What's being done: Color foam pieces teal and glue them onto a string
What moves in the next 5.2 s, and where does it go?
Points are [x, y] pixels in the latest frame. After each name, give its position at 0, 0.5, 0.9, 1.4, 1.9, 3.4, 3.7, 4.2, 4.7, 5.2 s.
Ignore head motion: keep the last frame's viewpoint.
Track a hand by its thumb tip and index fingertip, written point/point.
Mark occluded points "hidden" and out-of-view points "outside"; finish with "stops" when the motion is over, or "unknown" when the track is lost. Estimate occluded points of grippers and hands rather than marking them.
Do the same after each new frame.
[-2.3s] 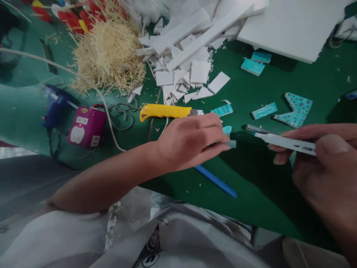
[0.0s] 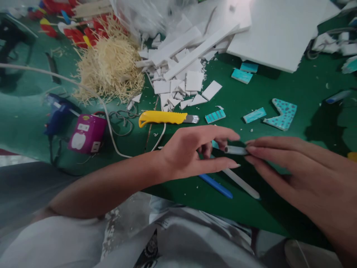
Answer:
gray marker: [248, 151] [241, 161] [243, 167] [242, 168] [254, 163] hidden [291, 153] [284, 151] [281, 151] [281, 153]
translucent gray marker cap: [235, 150] [234, 159] [236, 165] [236, 167] [236, 160] [216, 178] stops
triangular teal foam piece: [215, 144] [215, 144] [215, 144] [215, 144] [215, 144] [221, 141] stops
left hand: [233, 162]/[234, 145] [232, 163]/[230, 165] [236, 170]/[231, 173] [237, 171]/[230, 175] [235, 164]/[230, 168] [213, 143]/[226, 125] [215, 144]/[229, 128] stops
right hand: [257, 159]/[248, 154] [240, 163]/[231, 151] [241, 171]/[236, 159] [239, 172]/[238, 161] [241, 169]/[249, 165] unknown

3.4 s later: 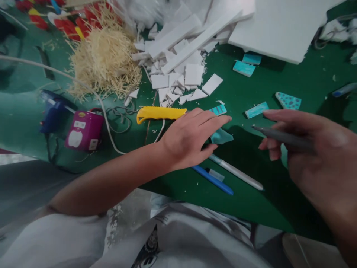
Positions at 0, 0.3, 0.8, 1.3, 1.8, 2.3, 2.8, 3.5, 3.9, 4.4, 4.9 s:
gray marker: hidden [294, 149] [285, 146] [282, 146] [282, 148] stops

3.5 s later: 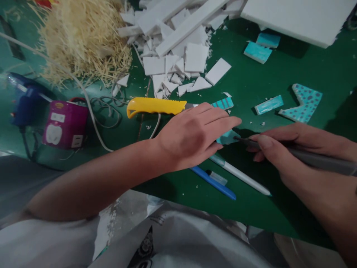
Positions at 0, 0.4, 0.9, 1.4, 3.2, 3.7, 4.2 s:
gray marker: [306, 156] [305, 154] [305, 155] [305, 156] hidden [310, 142] [331, 162]
translucent gray marker cap: [219, 179] [219, 179] [219, 179] [219, 179] hidden [238, 171] [233, 139]
left hand: [220, 139]/[236, 124] [220, 139]/[236, 124] [219, 140]/[236, 124] [220, 140]/[235, 124] [226, 176]/[216, 175] [233, 167]/[231, 166] [229, 143]/[238, 142]

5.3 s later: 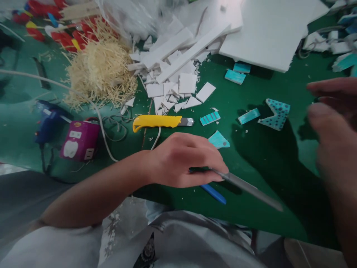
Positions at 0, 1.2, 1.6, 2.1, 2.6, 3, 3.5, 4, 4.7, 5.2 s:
gray marker: [249, 188] [231, 194] stops
translucent gray marker cap: [218, 172] [206, 177] stops
triangular teal foam piece: [219, 141] [217, 134] [202, 107] [207, 113] [209, 115] [231, 131] [240, 135] [257, 141] [259, 142] [256, 144]
V-shaped dotted teal foam piece: [278, 115] [270, 119] [225, 143] [216, 140] [227, 139] [227, 139] [227, 142] [227, 143] [199, 144] [199, 146]
left hand: [220, 176]/[224, 179] [209, 135]/[220, 121] [195, 116]/[203, 91] [196, 119]/[208, 99] [201, 122]/[215, 100] [222, 141]/[224, 118] [230, 144]/[232, 126] [222, 151]/[241, 128] [205, 149]/[213, 119] [209, 120]/[216, 109]
right hand: [288, 112]/[299, 90] [254, 133]/[279, 90] [228, 152]/[223, 121] [223, 150]/[214, 125] [242, 138]/[240, 105] [227, 155]/[245, 101] [236, 145]/[244, 113] [257, 145]/[256, 130] [258, 144]/[259, 128] [259, 131]/[264, 114]

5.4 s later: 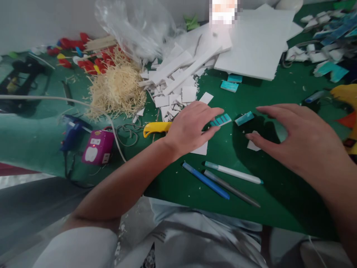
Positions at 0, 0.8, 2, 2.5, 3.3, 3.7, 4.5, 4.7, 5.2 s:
striped teal foam rectangle: [220, 121] [230, 129] [230, 129] [229, 129] [227, 130] [227, 130] [244, 124] [244, 124] [254, 116]
narrow teal foam rectangle: [244, 118] [247, 118] [252, 115] [218, 143] [214, 139] stops
left hand: [217, 124]/[223, 114] [205, 154]/[215, 125] [204, 150]/[212, 126] [204, 151]/[211, 126] [204, 151]/[210, 124] [213, 149]/[216, 121] [212, 143]/[220, 124] [213, 144]/[220, 123] [217, 145]/[222, 123]
right hand: [248, 131]/[254, 111] [243, 122]/[241, 112] [247, 119]/[243, 105] [221, 148]/[215, 143] [231, 137]/[224, 126] [226, 135]/[225, 127] [243, 127]/[241, 110] [241, 132]/[241, 114] [256, 120]/[259, 102]

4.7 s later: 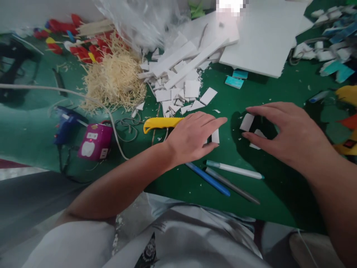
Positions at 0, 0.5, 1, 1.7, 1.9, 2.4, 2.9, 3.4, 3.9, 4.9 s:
striped teal foam rectangle: [247, 122] [260, 114] [272, 117] [272, 117] [272, 117] [272, 117] [271, 116] [271, 115] [275, 107] [246, 138]
wide teal foam rectangle: [234, 82] [234, 82] [234, 82] [239, 89] [251, 119] [259, 131] [234, 135] [231, 137] stops
left hand: [215, 141]/[223, 121] [219, 143]/[226, 120] [223, 112]/[222, 94] [237, 96]/[242, 65] [251, 117]/[251, 106] [268, 120]/[262, 129] [218, 127]/[223, 106] [217, 141]/[227, 121] [222, 139]/[230, 117] [213, 113]/[212, 95]
right hand: [244, 130]/[244, 112] [262, 119]/[265, 100] [261, 118]/[271, 100] [259, 122]/[268, 96] [258, 132]/[277, 95] [252, 140]/[260, 114] [236, 144]/[232, 125] [262, 122]/[264, 107] [280, 109]/[272, 97] [252, 145]/[246, 119]

